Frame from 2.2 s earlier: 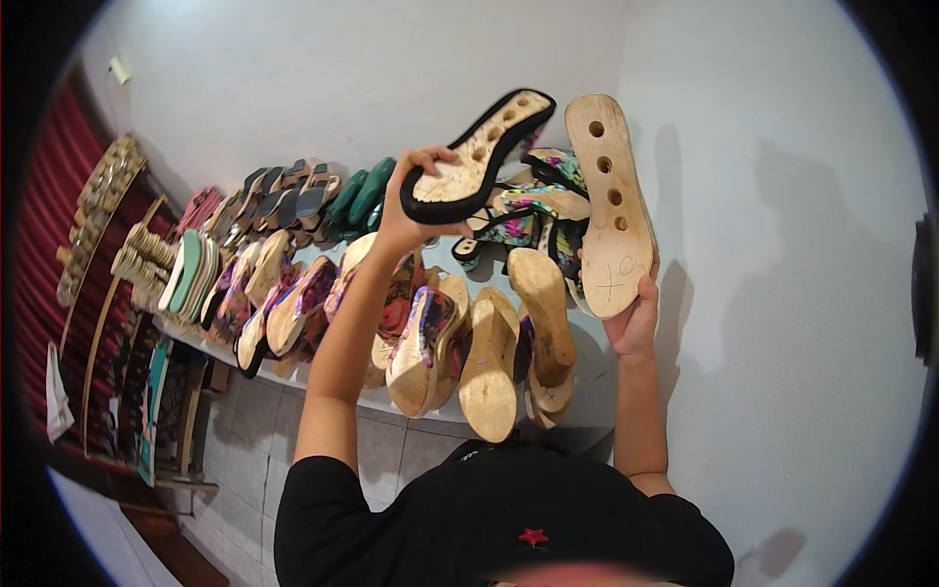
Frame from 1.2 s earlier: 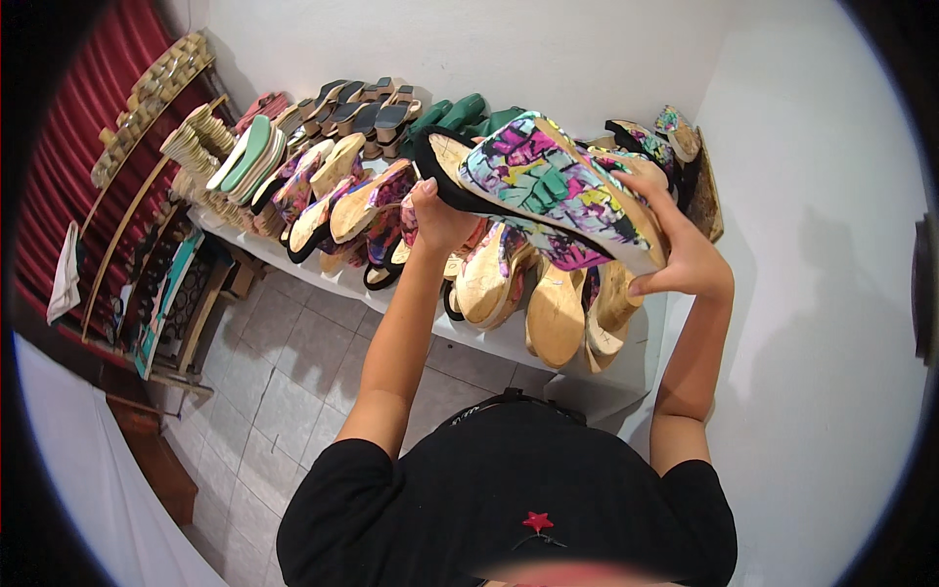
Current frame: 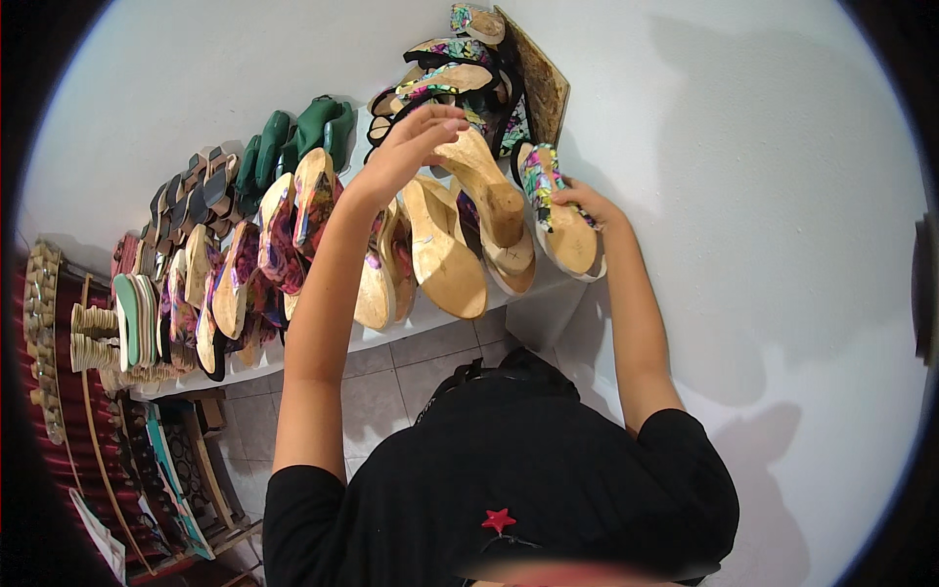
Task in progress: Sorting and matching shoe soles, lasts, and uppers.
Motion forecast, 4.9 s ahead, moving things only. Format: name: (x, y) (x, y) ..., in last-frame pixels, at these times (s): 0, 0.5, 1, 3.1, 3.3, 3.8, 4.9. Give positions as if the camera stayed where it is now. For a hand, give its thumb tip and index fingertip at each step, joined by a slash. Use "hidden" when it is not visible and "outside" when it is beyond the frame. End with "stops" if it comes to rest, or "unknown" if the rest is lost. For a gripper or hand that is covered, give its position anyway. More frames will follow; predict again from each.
floral wedge sole with black trim: (522, 173) (514, 190) (520, 183) (520, 170) (520, 170) (520, 170) hidden
floral wooden wedge sole without trim: (558, 210) (543, 211) (544, 207) (539, 204) (539, 204) (539, 204) hidden
floral wedge sole with black trim: (443, 84) (443, 84) (443, 84) (340, 130) (329, 131) (274, 176) (316, 157)
floral wedge sole with black trim: (418, 114) (418, 114) (418, 114) (418, 114) (415, 116) (408, 102) (357, 182)
left hand: (452, 118)/(464, 115) (497, 167)/(497, 160) (496, 187)/(498, 171) (339, 103)/(341, 108) (312, 105)/(322, 118) (254, 157)/(277, 150) (256, 193)/(302, 133)
right hand: (552, 196)/(546, 183) (540, 213)/(534, 201) (538, 210)/(535, 206) (375, 79)/(384, 94) (413, 130)/(433, 105) (434, 111)/(413, 87) (396, 140)/(373, 154)

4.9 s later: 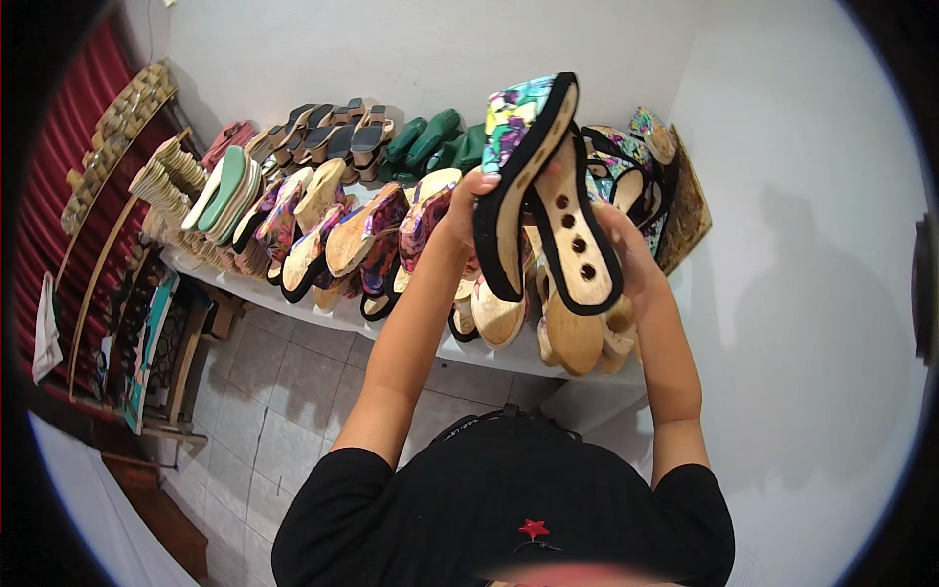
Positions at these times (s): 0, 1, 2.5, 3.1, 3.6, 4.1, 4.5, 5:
floral wedge sole with black trim: (521, 176) (620, 267) (670, 309) (669, 315) stops
floral wedge sole with black trim: (572, 220) (688, 212) (640, 298) (641, 303) (649, 281) (636, 284) stops
left hand: (491, 174)/(544, 155) (635, 233)/(633, 224) (692, 268)/(694, 252) (686, 278)/(681, 262) (690, 233)/(668, 233) (657, 251)/(656, 245) (653, 257)/(656, 251) (669, 260)/(662, 250)
right hand: (608, 206)/(576, 204) (670, 249)/(662, 230) (683, 291)/(673, 296) (675, 293)/(674, 297) (661, 301)/(673, 308) (658, 305)/(674, 302) stops

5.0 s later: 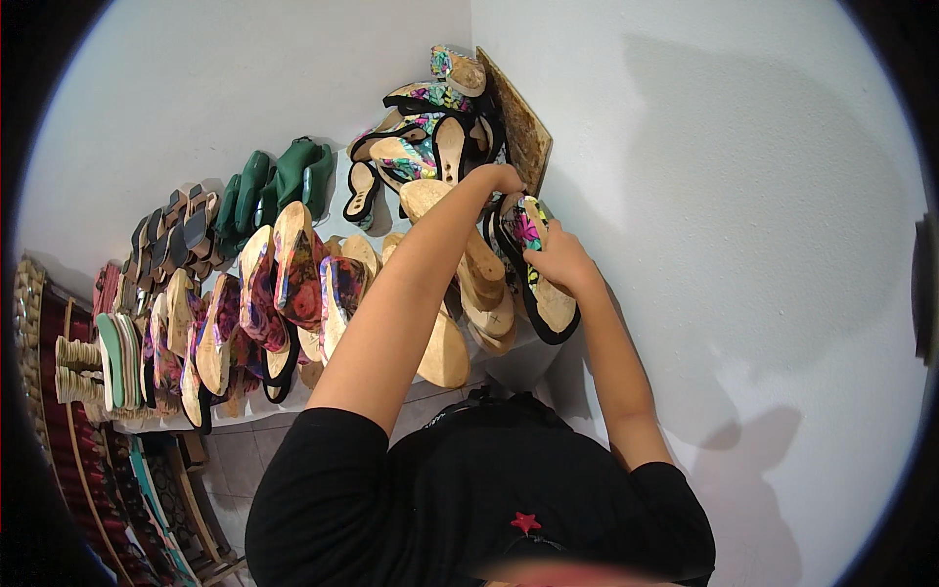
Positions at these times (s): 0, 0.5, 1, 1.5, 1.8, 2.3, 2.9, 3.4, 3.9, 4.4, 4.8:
floral wedge sole with black trim: (502, 235) (513, 229) (518, 220) (523, 212) stops
floral wedge sole with black trim: (361, 194) (361, 194) (361, 194) (361, 194) (361, 194) (310, 142) (263, 131) (256, 146) (264, 152) (227, 165) (232, 187)
floral wedge sole with black trim: hidden hidden (397, 185) (397, 185) (397, 185) (397, 185) (397, 185) (374, 177) (263, 139) (206, 166) (224, 167)
left hand: (527, 191)/(518, 181) (493, 134)/(490, 128) (219, 195)/(234, 218) (245, 176)/(254, 172) (244, 194)/(251, 193) (247, 159)/(258, 159) (271, 141)/(289, 138) (250, 146)/(274, 148) (258, 153)/(279, 153) (235, 167)/(246, 174) (235, 184)/(228, 196)
right hand: (529, 256)/(554, 236) (521, 240)/(565, 209) (503, 214)/(543, 164) (343, 162)/(366, 145) (351, 223)/(376, 212) (322, 151)/(337, 148) (378, 158)/(403, 153) (391, 178)/(399, 184) (307, 143)/(319, 134) (245, 176)/(261, 150) (259, 185)/(274, 154)

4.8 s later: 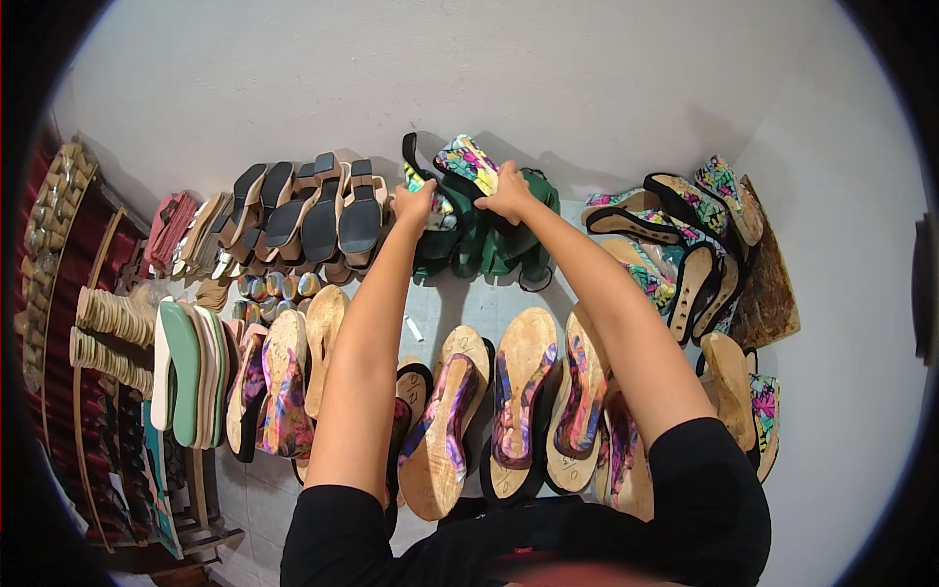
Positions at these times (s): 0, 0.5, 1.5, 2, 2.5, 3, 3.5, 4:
floral wedge sole with black trim: (475, 176) (515, 183) stops
floral wooden wedge sole without trim: (729, 198) (729, 198) (532, 161) (465, 182) (465, 178) (466, 175) (472, 181) (472, 181)
floral wedge sole with black trim: (687, 205) (687, 205) (687, 205) (687, 205) (687, 203) (683, 195) (659, 178) (551, 201)
left hand: (431, 182)/(409, 189) (461, 191)/(423, 169) (467, 180)/(445, 172) (486, 203)/(469, 181) (533, 212)/(519, 189) (545, 211)/(533, 188) (564, 196)/(553, 186) (541, 172)/(524, 161)
right hand: (478, 205)/(505, 172) (599, 188)/(607, 165) (531, 184)/(567, 172) (564, 194)/(581, 168) (694, 225)/(700, 203) (690, 230)/(700, 209) (669, 189)/(680, 167) (595, 230)/(597, 200)

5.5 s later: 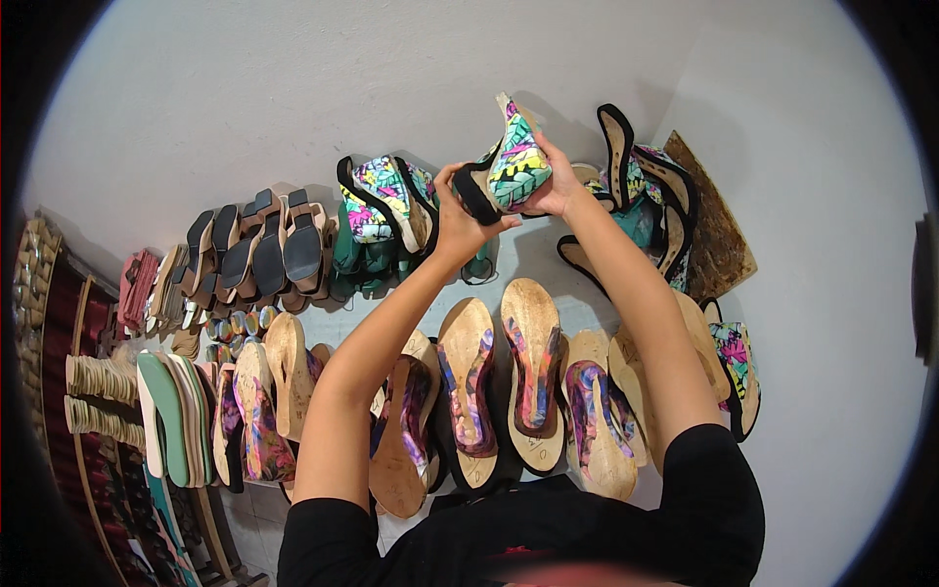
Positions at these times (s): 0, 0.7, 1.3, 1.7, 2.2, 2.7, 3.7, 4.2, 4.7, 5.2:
floral wedge sole with black trim: (475, 191) (533, 232) (530, 278) (520, 267) (516, 266) (516, 265) (519, 257) stops
floral wooden wedge sole without trim: (516, 156) (526, 172) (512, 233) (503, 222) (500, 219) (502, 216) (506, 210) (521, 186) stops
floral wedge sole with black trim: (573, 187) (573, 187) (573, 187) (573, 187) (561, 184) (552, 184) (582, 160) (561, 126) (544, 94) (353, 357)
floral wooden wedge sole without trim: (554, 169) (554, 169) (554, 169) (554, 169) (554, 169) (550, 160) (579, 113) (528, 128) (334, 266) (221, 519)
left hand: (521, 225)/(465, 168) (529, 222)/(503, 182) (514, 275)/(502, 233) (513, 270)/(493, 224) (520, 270)/(504, 213) (520, 272)/(510, 215) (520, 253)/(510, 201) (527, 132)/(525, 120) (442, 166)/(456, 154) (443, 208)/(476, 182)
right hand: (538, 132)/(500, 151) (537, 165)/(522, 168) (511, 227)/(517, 216) (504, 220)/(517, 220) (542, 206)/(538, 182) (558, 209)/(548, 178) (578, 151)/(600, 122) (540, 88)/(529, 106) (564, 88)/(532, 50) (524, 204)/(479, 142)

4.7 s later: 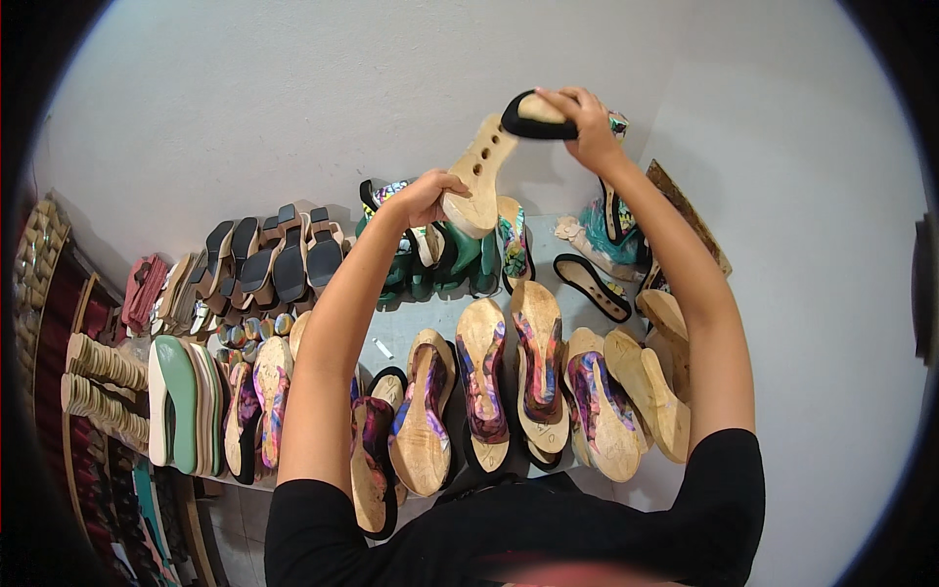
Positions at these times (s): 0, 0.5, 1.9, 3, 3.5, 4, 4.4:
floral wedge sole with black trim: (560, 120) (515, 189) (573, 173) (563, 191) (553, 196) (546, 190) (557, 193)
floral wooden wedge sole without trim: (481, 173) (463, 237) (546, 222) (563, 257) (573, 264) (563, 260) (572, 255)
floral wedge sole with black trim: (593, 288) (593, 288) (601, 283) (571, 248) (571, 244) (567, 245) (586, 239)
left hand: (466, 184)/(476, 176) (469, 216)/(493, 199) (534, 227)/(532, 235) (569, 275)/(563, 277) (545, 287)/(544, 282) (552, 260)/(547, 237) (560, 243)/(528, 217)
right hand: (564, 123)/(541, 93) (533, 216)/(500, 164) (586, 263)/(585, 256) (571, 209)/(568, 217) (553, 209)/(550, 220) (563, 214)/(552, 224) (569, 199)/(558, 209)

